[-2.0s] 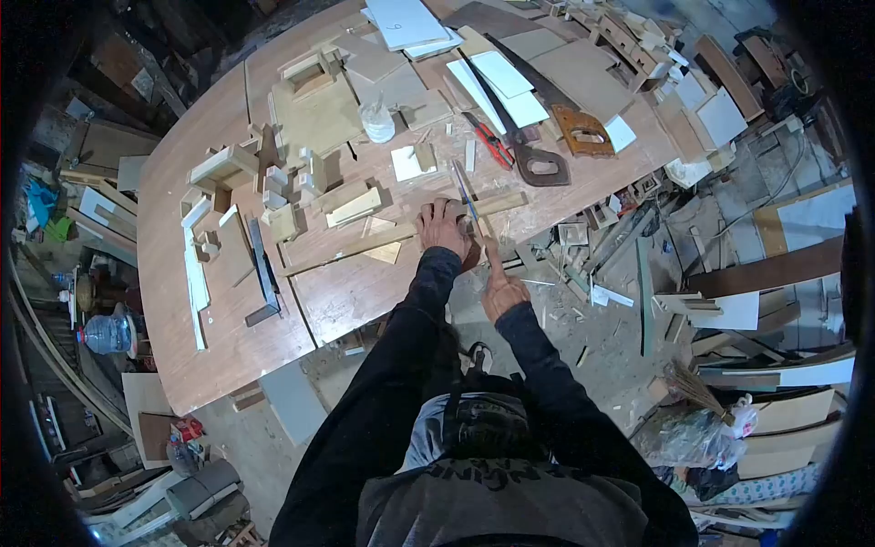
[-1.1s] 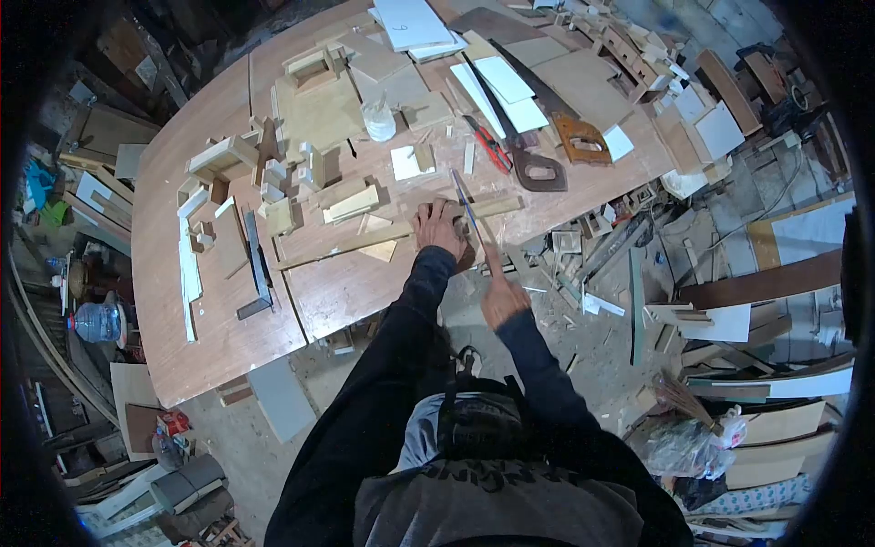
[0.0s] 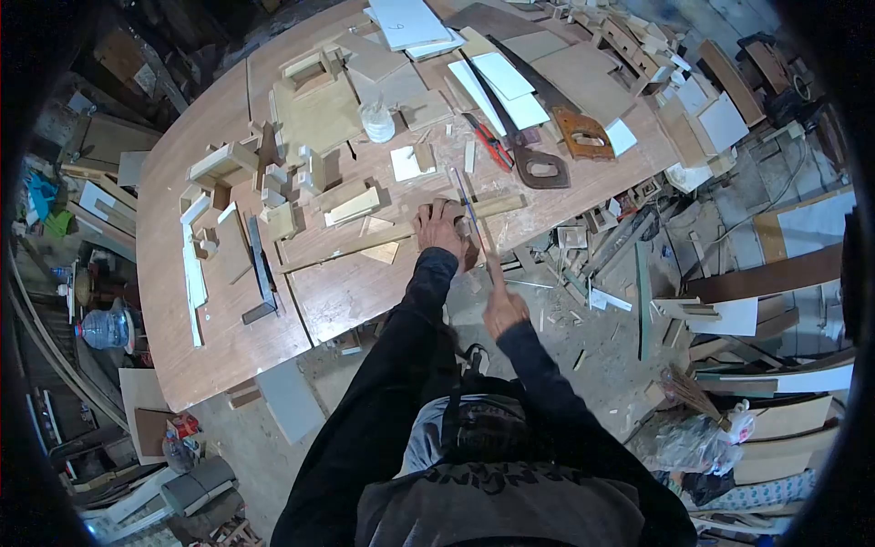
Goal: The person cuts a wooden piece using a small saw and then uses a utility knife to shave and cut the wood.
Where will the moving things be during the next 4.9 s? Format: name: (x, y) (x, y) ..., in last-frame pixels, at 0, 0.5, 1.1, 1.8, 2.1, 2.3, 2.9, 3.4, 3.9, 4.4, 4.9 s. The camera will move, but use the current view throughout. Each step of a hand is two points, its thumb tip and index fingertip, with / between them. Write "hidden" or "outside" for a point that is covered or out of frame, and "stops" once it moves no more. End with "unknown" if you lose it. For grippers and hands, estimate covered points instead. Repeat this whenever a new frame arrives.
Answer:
small saw with blue blade and red-black handle: (481, 234) (481, 237) (495, 271) (489, 260) (486, 254) (479, 232) (494, 267) (478, 234) (485, 252) (480, 234) (493, 272)
right hand: (494, 302)/(498, 258) (492, 305)/(498, 258) (510, 330)/(514, 284) (499, 316)/(507, 276) (500, 319)/(504, 281) (493, 296)/(498, 261) (506, 339)/(517, 288) (497, 293)/(497, 254) (500, 309)/(503, 270) (491, 298)/(496, 263) (505, 332)/(510, 290)

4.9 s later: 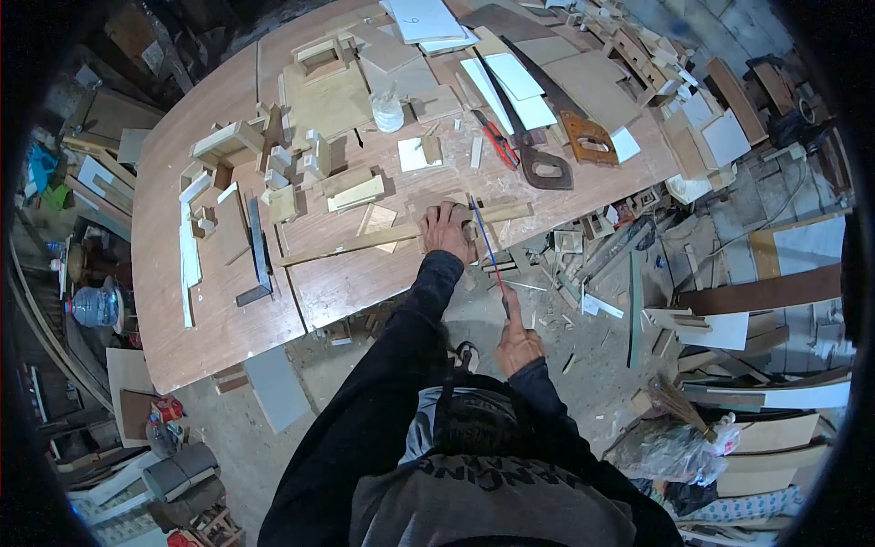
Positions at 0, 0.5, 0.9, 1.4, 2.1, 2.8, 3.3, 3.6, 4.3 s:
small saw with blue blade and red-black handle: (495, 265) (482, 226) (479, 218) (488, 248) (485, 242) (490, 257) (483, 230) (484, 234) (489, 250)
right hand: (503, 326)/(511, 284) (496, 283)/(501, 244) (495, 284)/(497, 244) (497, 309)/(505, 264) (495, 305)/(503, 273) (501, 312)/(505, 268) (496, 297)/(503, 251) (493, 300)/(500, 260) (499, 314)/(505, 277)

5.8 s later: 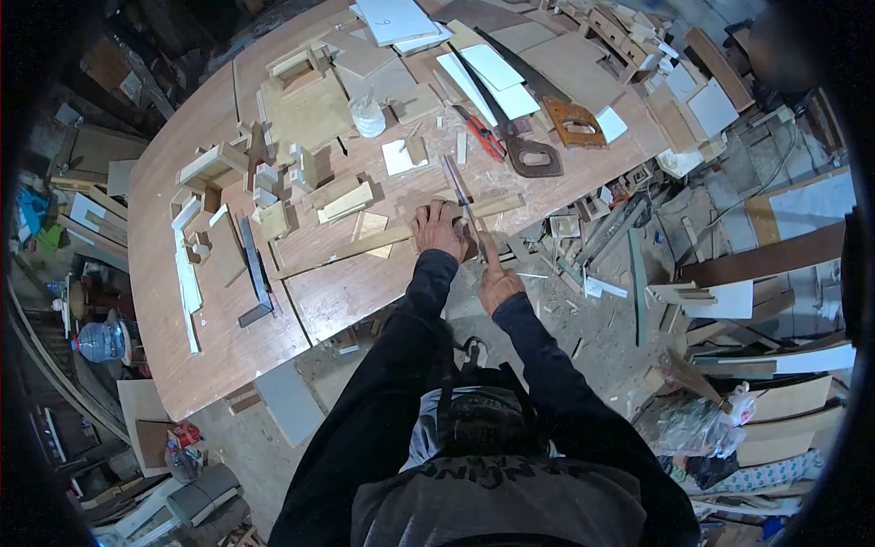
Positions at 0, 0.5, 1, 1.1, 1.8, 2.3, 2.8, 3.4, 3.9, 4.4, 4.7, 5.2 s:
small saw with blue blade and red-black handle: (473, 220) (486, 258) (478, 231) (475, 224) (472, 217) (472, 215) (490, 255) (474, 221) (474, 220) (488, 250) (474, 219) (478, 230)
right hand: (491, 279)/(492, 241) (500, 316)/(505, 279) (496, 283)/(492, 246) (492, 283)/(490, 244) (484, 276)/(489, 231) (479, 265)/(492, 258) (502, 312)/(512, 301) (479, 283)/(489, 256) (483, 270)/(492, 256) (494, 293)/(501, 291) (481, 273)/(486, 267) (483, 278)/(486, 269)

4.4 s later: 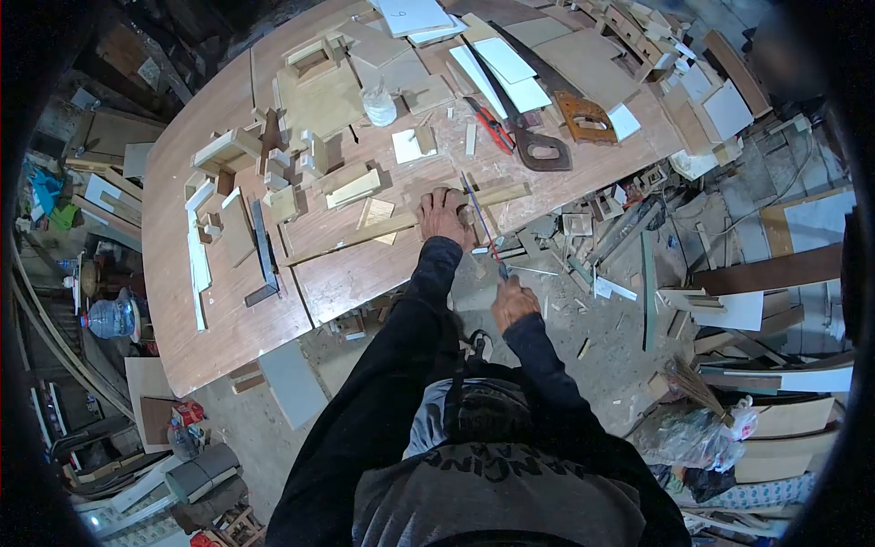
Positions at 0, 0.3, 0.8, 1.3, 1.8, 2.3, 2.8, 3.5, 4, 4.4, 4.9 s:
small saw with blue blade and red-black handle: (491, 241) (479, 210) (483, 221) (489, 235) (480, 215) (491, 249) (478, 218) (479, 217) (490, 245) (490, 244) (483, 221)
right hand: (494, 285)/(502, 282) (484, 264)/(489, 258) (486, 269)/(489, 260) (490, 280)/(498, 278) (483, 262)/(493, 259) (495, 296)/(506, 293) (485, 268)/(494, 274) (487, 266)/(493, 272) (496, 288)/(504, 287) (499, 294)/(510, 295) (486, 264)/(494, 265)

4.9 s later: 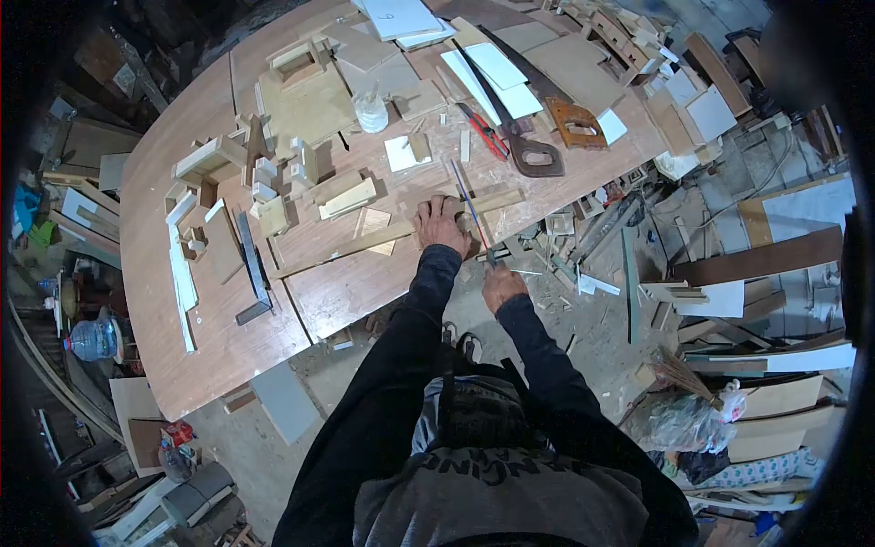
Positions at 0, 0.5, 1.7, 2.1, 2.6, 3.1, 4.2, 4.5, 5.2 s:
small saw with blue blade and red-black handle: (480, 228) (496, 268) (506, 250) (504, 255) (499, 253) (495, 240) (498, 243) (496, 242) (489, 230)
left hand: (462, 231)/(453, 202) (458, 229)/(454, 201) (455, 217)/(454, 203) (457, 214)/(455, 206) (456, 219)/(458, 207) (458, 207)/(456, 196) (453, 216)/(462, 201) stops
right hand: (485, 271)/(492, 271) (508, 317)/(511, 312) (531, 311)/(533, 281) (529, 314)/(533, 283) (521, 307)/(519, 274) (514, 295)/(512, 257) (513, 297)/(515, 255) (509, 302)/(511, 258) (502, 291)/(503, 251)

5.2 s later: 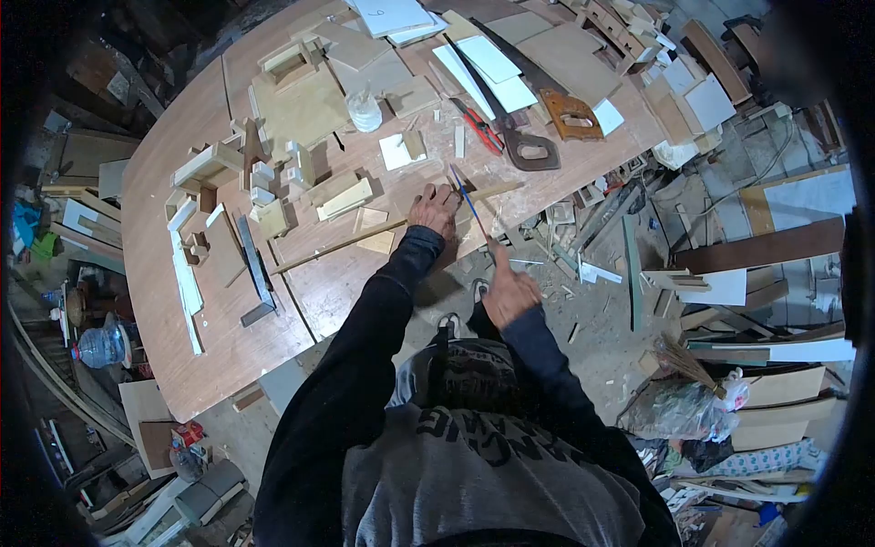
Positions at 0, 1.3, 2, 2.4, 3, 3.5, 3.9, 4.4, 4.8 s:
small saw with blue blade and red-black handle: (483, 228) (489, 240) (477, 220) (509, 240) (503, 248) (503, 248) (498, 247) (497, 253) (493, 257)
left hand: (451, 213)/(457, 198) (448, 209)/(453, 196) (448, 206)/(451, 196) (451, 211)/(453, 195) (454, 221)/(452, 201) (454, 216)/(450, 197) (453, 208)/(449, 193) (457, 192)/(452, 189) (455, 192)/(451, 188)
right hand: (497, 288)/(497, 249) (500, 293)/(506, 262) (495, 279)/(493, 241) (528, 303)/(534, 272) (525, 307)/(529, 278) (528, 306)/(530, 278) (520, 305)/(525, 276) (517, 311)/(522, 278) (505, 323)/(515, 282)

